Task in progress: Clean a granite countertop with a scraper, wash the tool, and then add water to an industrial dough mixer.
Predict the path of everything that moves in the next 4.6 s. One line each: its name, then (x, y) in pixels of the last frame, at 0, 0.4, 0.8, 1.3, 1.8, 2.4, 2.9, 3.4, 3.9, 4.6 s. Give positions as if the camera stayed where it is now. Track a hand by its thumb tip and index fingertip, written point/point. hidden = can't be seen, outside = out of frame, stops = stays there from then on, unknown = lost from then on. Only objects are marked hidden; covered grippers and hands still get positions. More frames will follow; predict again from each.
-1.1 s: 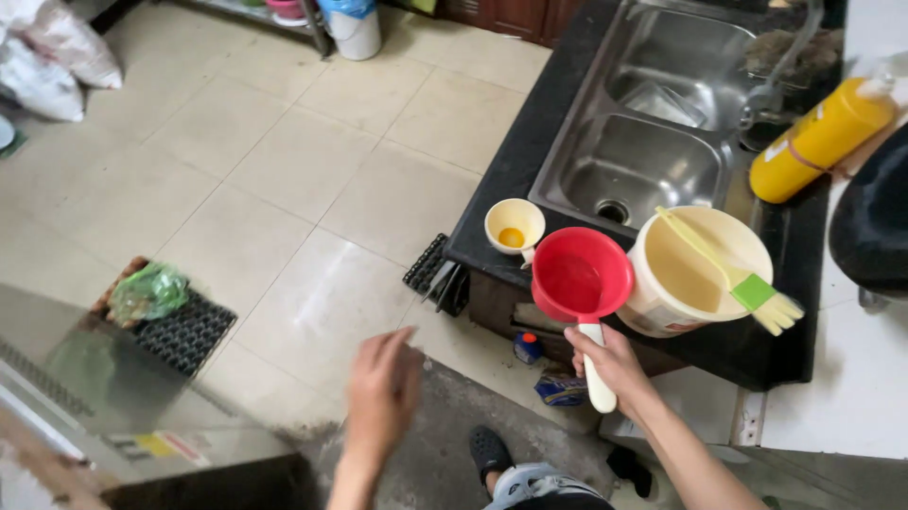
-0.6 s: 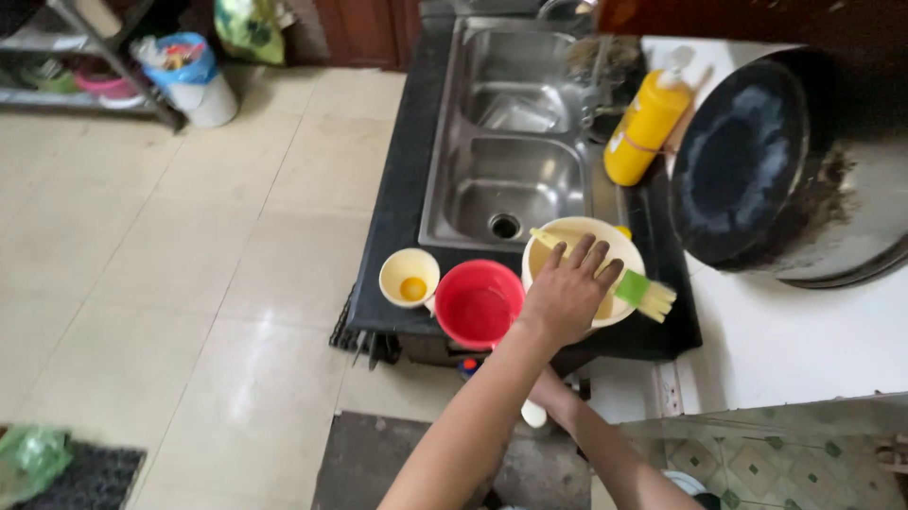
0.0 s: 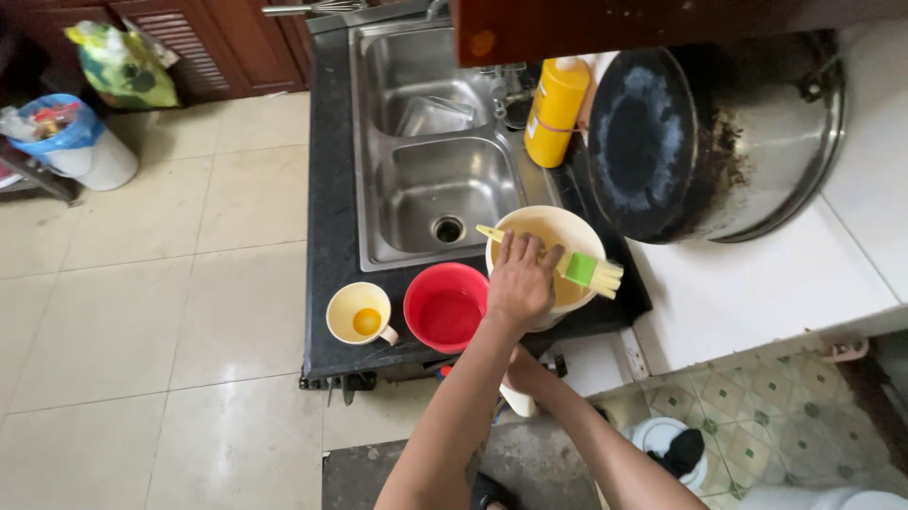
red plastic scoop with white handle: (448, 309) (459, 294) (449, 294) (454, 350) hidden hidden hidden hidden hidden hidden
cream plastic tub with pastry brush on top: (546, 265) (569, 262) (560, 264) (564, 322) hidden hidden hidden hidden hidden hidden
left hand: (548, 274)/(559, 252) (571, 271)/(585, 249) (550, 269)/(572, 236) (364, 283)/(365, 242) outside outside outside outside outside outside
right hand: (484, 361)/(479, 349) (489, 368)/(487, 365) (505, 369)/(513, 369) (396, 280)/(388, 241) outside outside outside outside outside outside

